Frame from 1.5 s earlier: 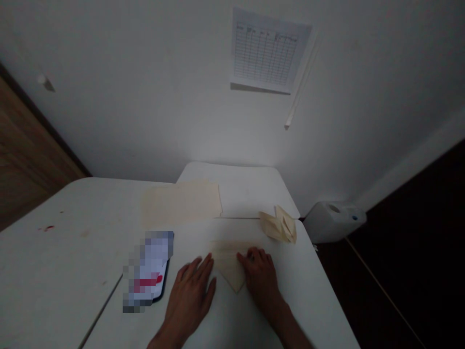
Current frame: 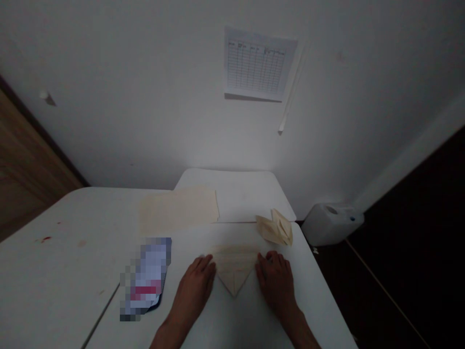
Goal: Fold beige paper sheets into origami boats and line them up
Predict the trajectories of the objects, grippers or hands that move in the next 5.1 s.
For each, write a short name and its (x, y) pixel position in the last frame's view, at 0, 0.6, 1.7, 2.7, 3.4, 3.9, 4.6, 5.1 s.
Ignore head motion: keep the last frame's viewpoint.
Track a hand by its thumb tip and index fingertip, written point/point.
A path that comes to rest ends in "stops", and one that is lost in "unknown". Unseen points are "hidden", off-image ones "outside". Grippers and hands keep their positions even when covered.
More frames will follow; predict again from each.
beige paper folded into a triangle: (235, 266) (233, 262) (235, 255) (234, 272) stops
left hand: (213, 271)/(217, 267) (213, 263)/(222, 244) (217, 251)/(220, 251) (215, 289)/(231, 268) (213, 290)/(228, 268) (204, 292)/(218, 274) (202, 289)/(216, 279) (208, 289)/(217, 286)
right hand: (261, 264)/(258, 257) (247, 260)/(241, 242) (252, 249)/(248, 248) (254, 289)/(237, 266) (258, 284)/(243, 268) (263, 283)/(250, 270) (263, 281)/(255, 280) (263, 283)/(255, 284)

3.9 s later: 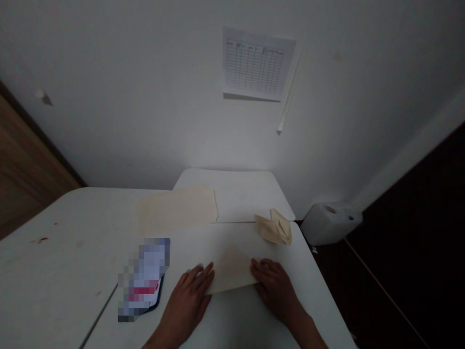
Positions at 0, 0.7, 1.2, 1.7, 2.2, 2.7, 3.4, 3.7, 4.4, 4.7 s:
left hand: (203, 292)/(217, 273) (201, 289)/(214, 279) (207, 289)/(216, 286) (215, 275)/(213, 270) (215, 269)/(213, 275) (215, 270)/(214, 274) (214, 270)/(214, 274) (214, 270)/(214, 272) (226, 291)/(237, 281) (226, 292)/(236, 282)
right hand: (262, 282)/(250, 270) (262, 280)/(254, 279) (262, 282)/(254, 283) (259, 272)/(258, 262) (257, 267)/(257, 256) (254, 274)/(247, 267) (240, 289)/(232, 279) (243, 290)/(236, 281) (245, 290)/(237, 282) (252, 291)/(243, 282)

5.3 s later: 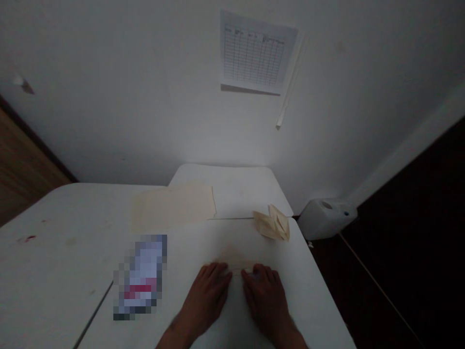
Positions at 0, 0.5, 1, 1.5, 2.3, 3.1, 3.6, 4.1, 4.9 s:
left hand: (223, 287)/(234, 278) (222, 287)/(233, 277) (223, 288)/(235, 274) (217, 288)/(227, 275) (203, 291)/(208, 278) (226, 293)/(229, 271) (203, 293)/(205, 276) (225, 296)/(230, 269) (213, 299)/(212, 270)
right hand: (249, 285)/(242, 272) (264, 283)/(257, 274) (249, 277)/(240, 267) (246, 278)/(238, 267) (247, 278)/(239, 268) (246, 279)/(239, 268) (246, 278)/(238, 268) (243, 283)/(234, 268) (252, 285)/(251, 262)

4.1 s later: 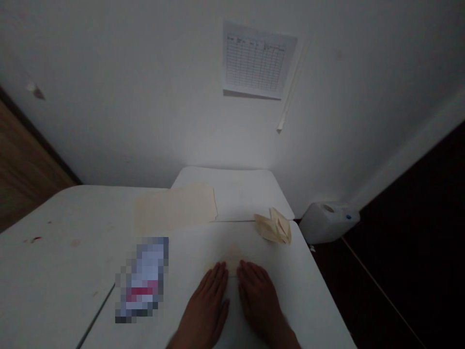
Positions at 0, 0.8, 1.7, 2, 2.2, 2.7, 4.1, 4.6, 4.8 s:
left hand: (226, 301)/(232, 273) (214, 303)/(213, 273) (214, 271)/(218, 265) (214, 271)/(218, 265) (213, 271)/(218, 263) (214, 272)/(219, 261) (216, 285)/(224, 280) (218, 281)/(220, 288) (219, 279)/(220, 285)
right hand: (244, 287)/(235, 271) (253, 289)/(252, 266) (255, 277)/(253, 263) (247, 268)/(242, 254) (248, 267)/(242, 252) (248, 263)/(245, 261) (240, 273)/(234, 270) (234, 280)/(229, 280) (232, 287)/(230, 289)

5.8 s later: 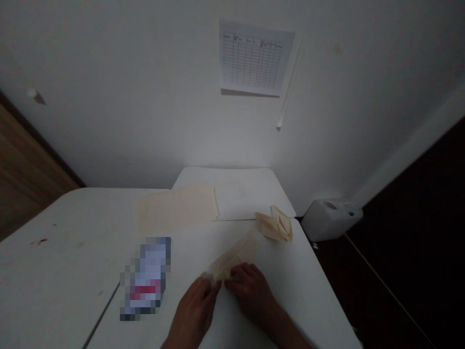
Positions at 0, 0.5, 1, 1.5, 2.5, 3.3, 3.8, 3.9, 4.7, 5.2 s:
beige paper folded into a triangle: (237, 258) (237, 258) (236, 260) (237, 260) (236, 261) (228, 272) (231, 264) (230, 264) (229, 254) (228, 255)
left hand: (213, 294)/(223, 287) (211, 297)/(221, 281) (208, 298)/(214, 282) (208, 297)/(214, 283) (207, 297)/(215, 282) (205, 288)/(214, 275) (227, 287)/(231, 278) (227, 287)/(231, 278) (243, 272)/(243, 271) (242, 267)/(243, 272)
right hand: (230, 287)/(224, 284) (231, 288)/(224, 284) (230, 290)/(222, 284) (234, 289)/(222, 282) (235, 290)/(226, 284) (250, 255)/(242, 244) (250, 254)/(243, 242) (251, 254)/(244, 241) (250, 258)/(246, 240) (258, 252)/(255, 244)

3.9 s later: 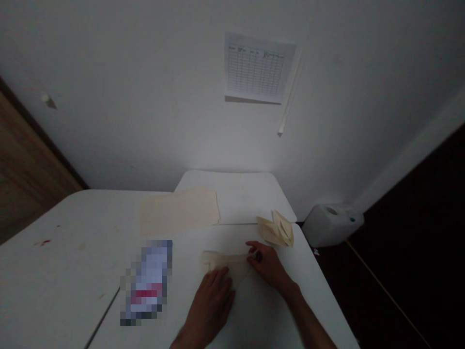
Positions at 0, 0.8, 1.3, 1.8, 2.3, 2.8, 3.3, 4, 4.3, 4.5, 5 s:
beige paper folded into a triangle: (232, 269) (231, 259) (229, 259) (227, 259) (226, 260) (225, 261) (226, 261) (225, 261) (226, 262) (226, 261) (233, 266)
left hand: (229, 292)/(232, 283) (244, 277)/(244, 276) (243, 272)/(244, 277) (241, 269)/(242, 274) (239, 269)/(242, 272) (234, 283)/(246, 280) (235, 284)/(247, 280) (234, 284)/(245, 286) (234, 283)/(243, 287) (233, 283)/(243, 286) (220, 279)/(235, 264)
right hand: (252, 258)/(246, 245) (252, 262)/(248, 244) (260, 257)/(256, 249) (260, 280)/(249, 275) (258, 285)/(247, 271) (259, 284)/(247, 271) (258, 284)/(246, 272) (257, 285)/(242, 269) (258, 284)/(246, 267) (258, 281)/(249, 266) (251, 261)/(248, 256)

